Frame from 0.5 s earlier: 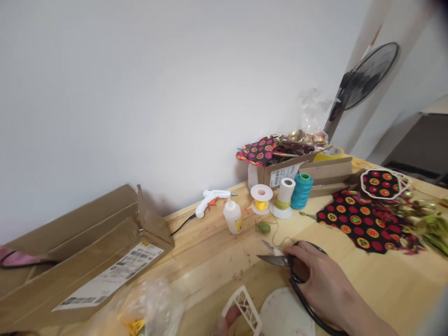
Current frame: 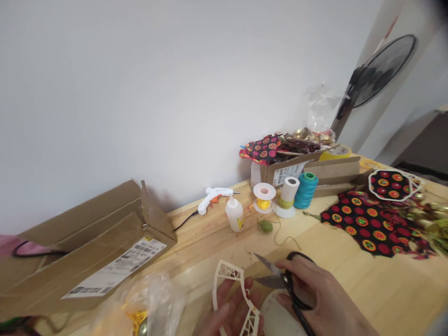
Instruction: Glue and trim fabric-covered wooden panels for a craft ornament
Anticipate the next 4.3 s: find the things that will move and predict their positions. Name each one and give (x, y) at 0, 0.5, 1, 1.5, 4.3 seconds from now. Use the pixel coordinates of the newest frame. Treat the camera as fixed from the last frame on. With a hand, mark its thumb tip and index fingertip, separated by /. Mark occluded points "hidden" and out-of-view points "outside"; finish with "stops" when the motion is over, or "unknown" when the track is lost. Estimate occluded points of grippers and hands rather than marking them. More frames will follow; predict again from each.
black-handled scissors: (286, 279) (279, 294) (279, 293) (276, 291) (281, 277)
right hand: (286, 293)/(272, 269) (283, 299)/(275, 295) (281, 301)/(273, 293) (282, 301)/(272, 291) (281, 287)/(269, 273)

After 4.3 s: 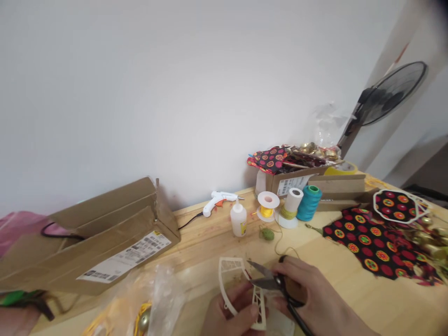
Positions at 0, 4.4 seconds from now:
black-handled scissors: (280, 284) (290, 274)
right hand: (279, 294)/(269, 279) (291, 276)/(287, 270)

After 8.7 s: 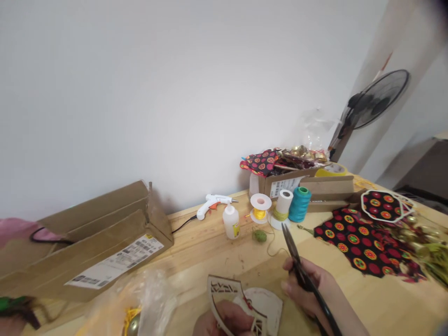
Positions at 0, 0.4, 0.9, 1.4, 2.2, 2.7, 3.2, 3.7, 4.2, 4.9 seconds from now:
black-handled scissors: (300, 270) (276, 298) (262, 288) (278, 272) (278, 278) (275, 285) (269, 295) (270, 305) (285, 272) (267, 292)
fan-shaped wooden lattice frame: hidden hidden (235, 322) (234, 299) (227, 281) (225, 274) (232, 280) (239, 289) (224, 290) (224, 290)
right hand: (279, 280)/(283, 273) (259, 313)/(261, 292) (259, 307)/(250, 297) (258, 284)/(260, 265) (253, 282)/(262, 268) (265, 302)/(258, 274) (259, 327)/(262, 293) (278, 327)/(269, 302) (276, 291)/(272, 268) (278, 303)/(261, 289)

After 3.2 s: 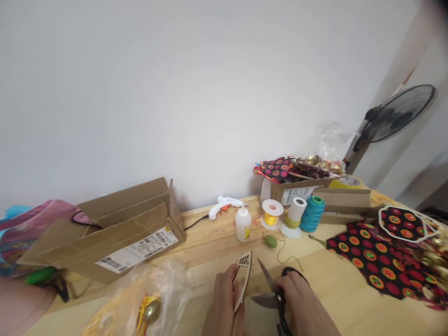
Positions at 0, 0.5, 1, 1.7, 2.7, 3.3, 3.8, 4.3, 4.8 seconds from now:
black-handled scissors: (279, 300) (280, 309) (297, 278) (276, 297) (273, 287) (277, 272) (273, 284) stops
fan-shaped wooden lattice frame: (242, 280) (249, 289) (236, 287) (236, 288) (232, 284) (235, 290) (225, 285) stops
left hand: (240, 287)/(238, 267) (238, 288)/(242, 270) (251, 290)/(256, 284) (257, 292)/(252, 289) (255, 295)/(254, 290) (266, 307)/(263, 326) (249, 293)/(250, 302) (252, 295)/(255, 314) (252, 293)/(257, 316)
right hand: (269, 330)/(272, 297) (289, 331)/(280, 305) (287, 296)/(283, 273) (288, 309)/(271, 293) (285, 297)/(270, 282) (284, 281)/(274, 266) (279, 294)/(267, 277) (280, 295)/(268, 281) (281, 298)/(267, 282)

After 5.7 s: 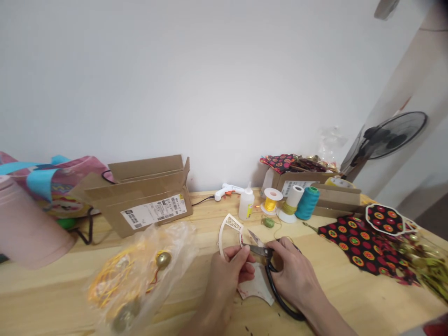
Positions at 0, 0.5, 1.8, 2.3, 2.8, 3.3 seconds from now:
black-handled scissors: (267, 254) (268, 251) (269, 245) (272, 245) (267, 250) (269, 253)
fan-shaped wooden lattice frame: (231, 238) (233, 237) (236, 238) (238, 239) (236, 246) (239, 247)
left hand: (251, 245)/(255, 260) (253, 242)/(258, 260) (258, 244)/(259, 252) (249, 240)/(253, 232) (251, 246)/(252, 239) (257, 251)/(256, 245)
right hand: (275, 263)/(264, 251) (274, 262)/(267, 252) (272, 254)/(267, 245) (274, 253)/(269, 243) (274, 259)/(265, 247) (275, 265)/(266, 254)

